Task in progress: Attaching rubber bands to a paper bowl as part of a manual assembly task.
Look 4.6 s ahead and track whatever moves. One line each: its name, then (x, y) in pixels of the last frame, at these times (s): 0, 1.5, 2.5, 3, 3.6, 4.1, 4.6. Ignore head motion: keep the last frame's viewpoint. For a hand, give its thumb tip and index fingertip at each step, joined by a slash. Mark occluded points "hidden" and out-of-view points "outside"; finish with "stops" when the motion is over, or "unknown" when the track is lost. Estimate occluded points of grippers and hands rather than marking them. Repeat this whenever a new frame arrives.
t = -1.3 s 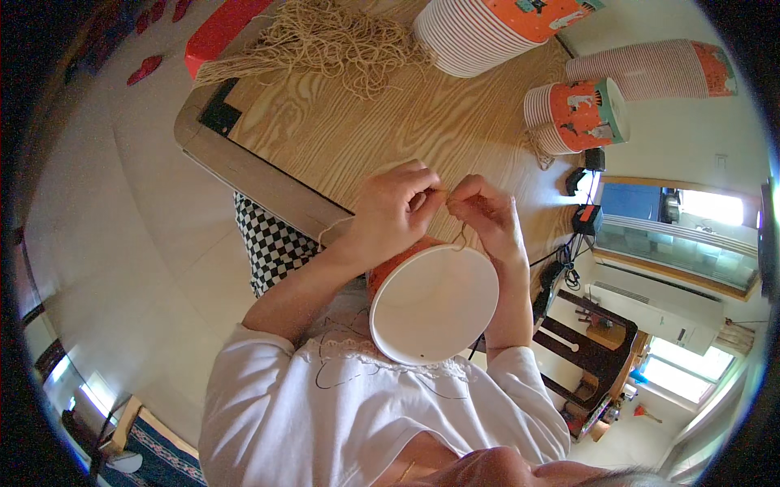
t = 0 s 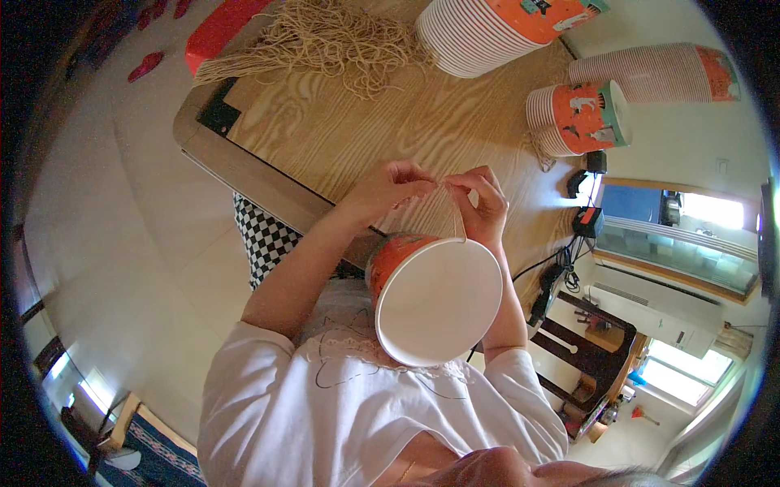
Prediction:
orange paper bowl with white interior: (435, 297) (431, 301) (435, 298) (425, 303) (423, 304) stops
tan string piece: (446, 190) (453, 218) (447, 202) (441, 225) (444, 233) (452, 243) (451, 243)
left hand: (433, 185)/(432, 185) (437, 191)/(441, 173) (443, 197)/(439, 191) (437, 193)/(432, 186) (444, 220)/(444, 214) (446, 235)/(452, 223) (439, 245)/(448, 232)
right hand: (447, 189)/(450, 179) (448, 213)/(451, 208) (447, 204)/(452, 199) (444, 234)/(449, 226) (447, 242)/(454, 235) (454, 260)/(463, 250) (452, 248)/(457, 238)

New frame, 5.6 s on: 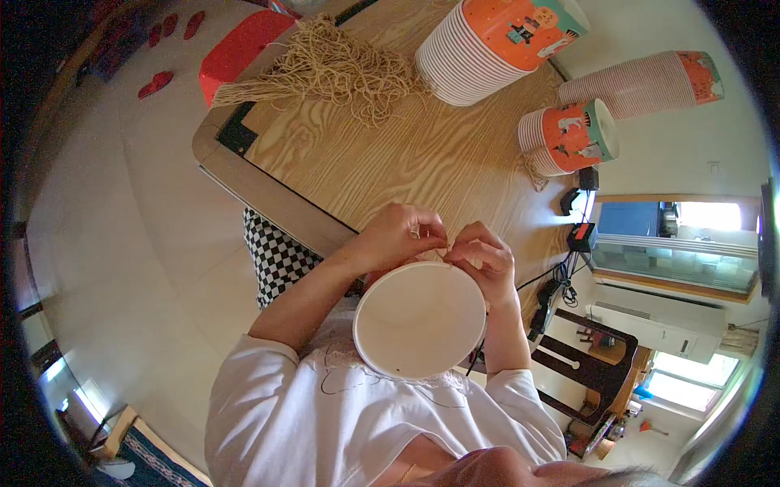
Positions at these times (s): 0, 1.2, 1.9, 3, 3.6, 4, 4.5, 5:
orange paper bowl with white interior: (419, 317) (435, 293) (480, 244) (444, 265) stops
tan string piece: (442, 253) (381, 251) (422, 233) (482, 266) (431, 301) (466, 290) (491, 262) (478, 252)
left hand: (441, 245)/(441, 238) (377, 246)/(391, 238) (390, 263)/(411, 254) (471, 268)/(469, 262) (415, 305)/(420, 297) (486, 306)/(502, 272) (484, 261)/(488, 250) (471, 253)/(469, 246)
right hand: (445, 263)/(450, 254) (486, 260)/(478, 253) (490, 297)/(480, 286) (494, 282)/(499, 269) (551, 295)/(545, 292) (469, 304)/(478, 292) (496, 274)/(504, 266) (498, 276)/(517, 257)

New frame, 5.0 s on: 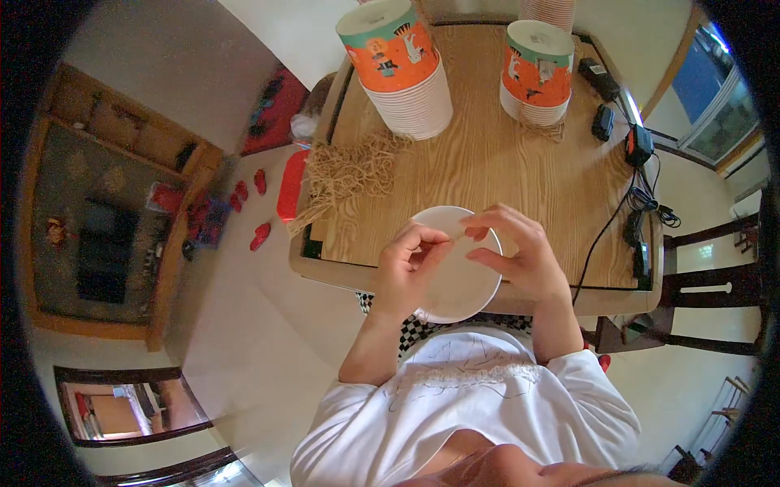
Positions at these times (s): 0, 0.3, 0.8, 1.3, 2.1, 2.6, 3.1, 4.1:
tan string piece: (455, 241) (462, 244) (462, 245) (464, 249) (464, 252) (465, 252) (463, 255) (476, 255)
left hand: (447, 246)/(444, 241) (455, 250)/(452, 244) (457, 248)/(456, 244) (457, 250)/(454, 248) (459, 257)/(456, 251) (461, 259)/(458, 254) (459, 259)/(456, 257) (470, 260)/(470, 251)
right hand: (472, 251)/(474, 227) (470, 252)/(472, 238) (471, 246)/(473, 235) (470, 254)/(473, 245) (468, 261)/(469, 241) (469, 261)/(475, 251) (467, 265)/(472, 252) (473, 253)/(487, 255)

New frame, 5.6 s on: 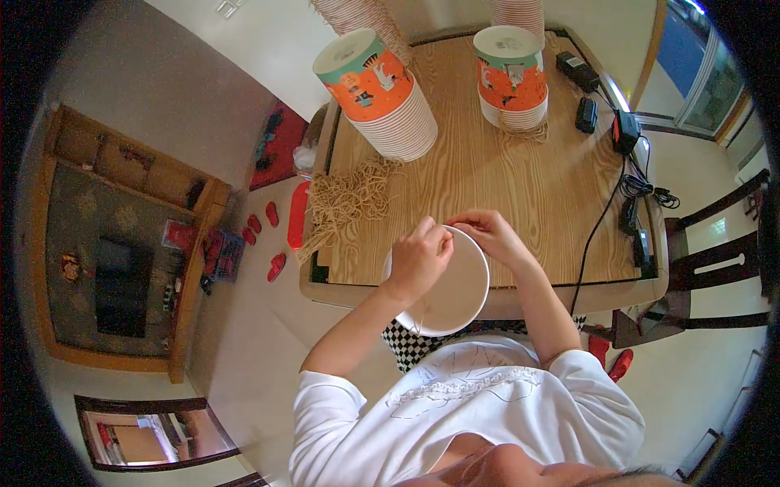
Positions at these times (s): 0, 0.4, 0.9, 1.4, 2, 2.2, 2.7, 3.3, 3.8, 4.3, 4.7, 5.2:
tan string piece: (444, 243) (445, 245) (446, 248) (447, 249) (456, 253) (459, 255) (453, 254) (461, 252) (462, 250) (461, 254) (463, 257) (449, 257)
right hand: (456, 227)/(448, 227) (455, 229)/(448, 229) (461, 237)/(453, 235) (458, 238)/(458, 240) (466, 262)/(463, 241) (463, 265)/(460, 252) (461, 262)/(462, 254) (465, 257)/(473, 253) (470, 258)/(469, 245) (468, 260)/(472, 253) (467, 259)/(474, 257) (464, 241)/(469, 240)

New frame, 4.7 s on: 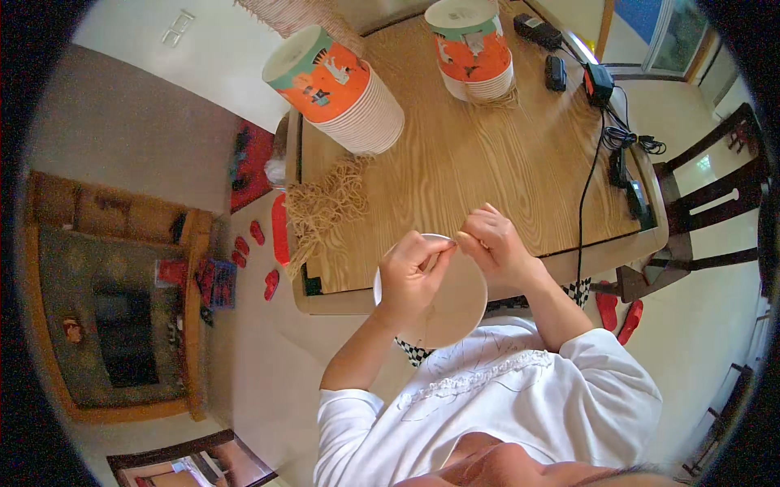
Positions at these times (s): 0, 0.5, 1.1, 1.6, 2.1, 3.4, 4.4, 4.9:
orange paper bowl with white interior: (434, 292) (434, 292) (435, 290) (435, 292) (435, 292) (434, 291) (438, 295) (458, 305)
tan string piece: (455, 243) (439, 246) (435, 251) (443, 250) (449, 247) (434, 248) (448, 240) (450, 246)
left hand: (448, 250)/(448, 245) (436, 253)/(431, 254) (433, 253)/(431, 254) (439, 256)/(437, 252) (440, 258)/(440, 252) (434, 249)/(431, 248) (433, 248)/(430, 235) (444, 255)/(431, 253)
right hand: (459, 245)/(466, 241) (452, 226)/(457, 224) (450, 234)/(447, 229) (453, 254)/(453, 245) (451, 250)/(454, 243) (447, 234)/(440, 232) (449, 227)/(450, 230) (449, 225)/(450, 223)

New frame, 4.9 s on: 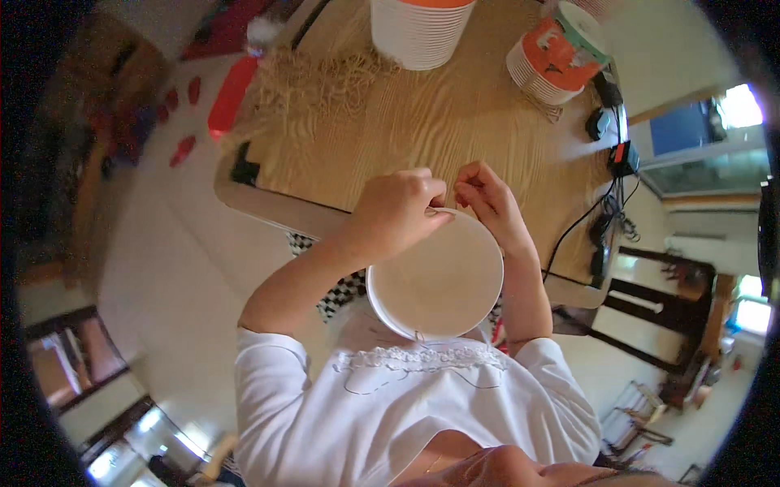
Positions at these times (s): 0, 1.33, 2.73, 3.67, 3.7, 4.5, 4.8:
tan string piece: (448, 207) (462, 213) (462, 217) (475, 223) (475, 223) (473, 222) (466, 214)
left hand: (444, 214)/(431, 204) (455, 210)/(457, 209) (449, 217)/(449, 213) (461, 226)/(459, 218) (461, 226)/(459, 218) (464, 216)/(459, 218) (456, 196)/(459, 200)
right hand: (461, 186)/(461, 185) (461, 193)/(469, 205) (462, 212)/(461, 212) (475, 216)/(476, 214) (475, 216)/(476, 214) (474, 209)/(475, 205) (481, 210)/(482, 205)

